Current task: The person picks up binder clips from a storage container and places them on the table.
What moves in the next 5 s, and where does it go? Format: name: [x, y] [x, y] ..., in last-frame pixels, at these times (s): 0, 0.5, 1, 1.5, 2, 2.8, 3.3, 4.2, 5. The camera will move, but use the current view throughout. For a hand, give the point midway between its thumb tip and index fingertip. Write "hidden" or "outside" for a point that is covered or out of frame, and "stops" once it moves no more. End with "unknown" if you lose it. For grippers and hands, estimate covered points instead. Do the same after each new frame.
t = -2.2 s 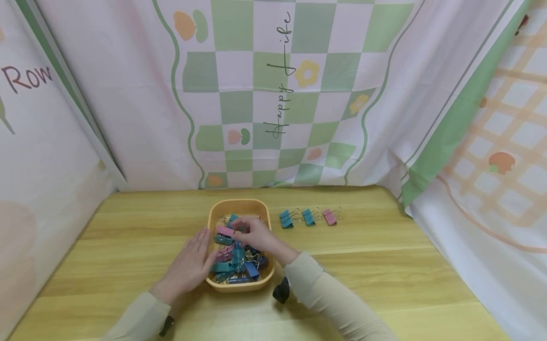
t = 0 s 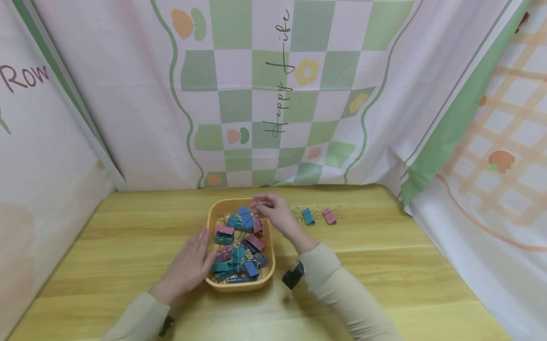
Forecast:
blue binder clip: [245, 217] [273, 202] [308, 188] [334, 189] [349, 199] [347, 216] stops
right hand: [265, 202] [294, 188] [330, 178] [357, 180] [371, 190] [367, 202] [370, 202] [370, 185] [325, 170]

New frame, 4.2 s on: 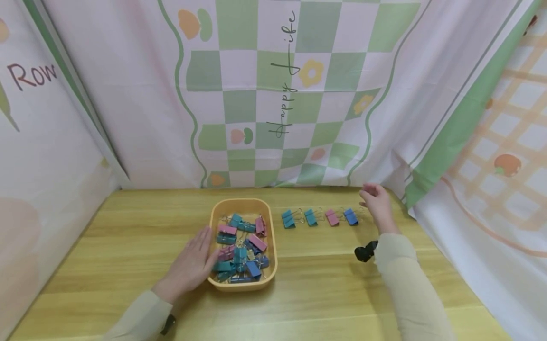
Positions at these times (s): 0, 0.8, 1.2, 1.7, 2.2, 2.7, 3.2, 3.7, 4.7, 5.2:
pink binder clip: [227, 254] [227, 254] [227, 254] [227, 254] [227, 254] [227, 254] [227, 254] [226, 255] [231, 229] [245, 228]
right hand: [373, 187] [329, 171] [303, 179] [275, 197] [256, 222] [242, 247] [239, 255] [241, 258] [254, 227] [271, 215]

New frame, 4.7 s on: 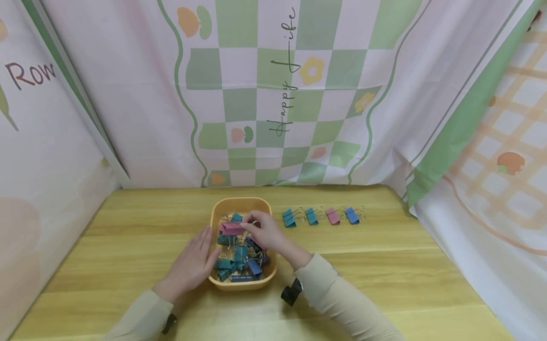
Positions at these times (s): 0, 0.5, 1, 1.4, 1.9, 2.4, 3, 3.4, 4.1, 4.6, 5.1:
pink binder clip: [232, 228] [245, 228] [264, 222] [289, 207] [332, 189] [361, 191] [375, 205] [373, 215] stops
right hand: [254, 226] [272, 214] [291, 207] [316, 196] [359, 184] [392, 189] [405, 205] [403, 214] [401, 215] [403, 214] [400, 188]

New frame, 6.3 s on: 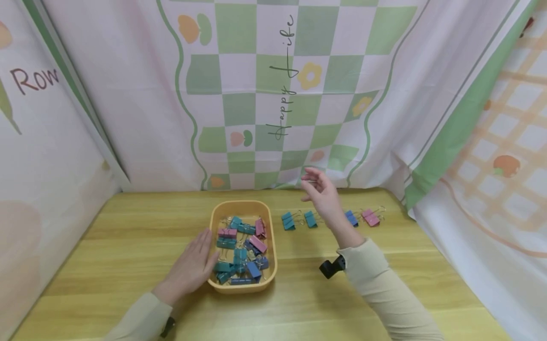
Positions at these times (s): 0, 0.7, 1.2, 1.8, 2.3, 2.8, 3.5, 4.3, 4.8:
teal binder clip: [240, 257] [240, 257] [240, 257] [240, 257] [238, 256] [241, 257] [242, 247] [272, 229] [288, 230]
right hand: [314, 176] [271, 206] [256, 231] [251, 260] [253, 262] [257, 253] [263, 239] [296, 220] [309, 221]

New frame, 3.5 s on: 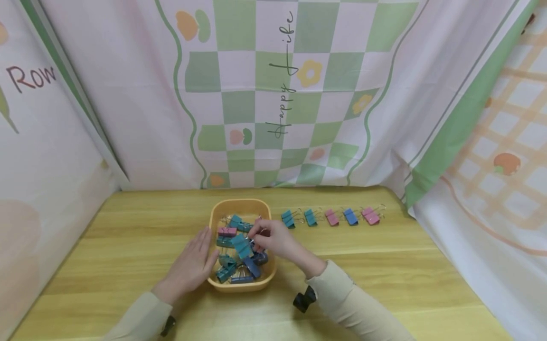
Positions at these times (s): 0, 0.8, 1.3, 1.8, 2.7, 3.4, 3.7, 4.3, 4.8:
teal binder clip: [242, 246] [272, 229] [288, 230] [292, 237] stops
right hand: [263, 239] [296, 219] [309, 220] [312, 224] [315, 222] [298, 203] [284, 205] [268, 215] [267, 220]

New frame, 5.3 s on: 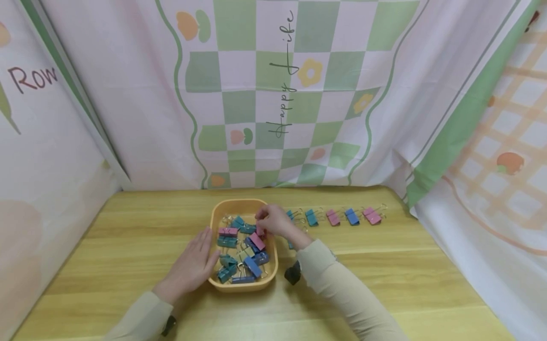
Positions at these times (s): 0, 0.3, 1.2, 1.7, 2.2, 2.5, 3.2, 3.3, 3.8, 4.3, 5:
pink binder clip: [261, 229] [259, 224] [273, 213] [292, 212] [312, 220] [317, 226] [319, 235] stops
right hand: [268, 221] [269, 219] [297, 203] [318, 203] [339, 213] [344, 219] [345, 226] [344, 227] [346, 227] [352, 213] [319, 201]

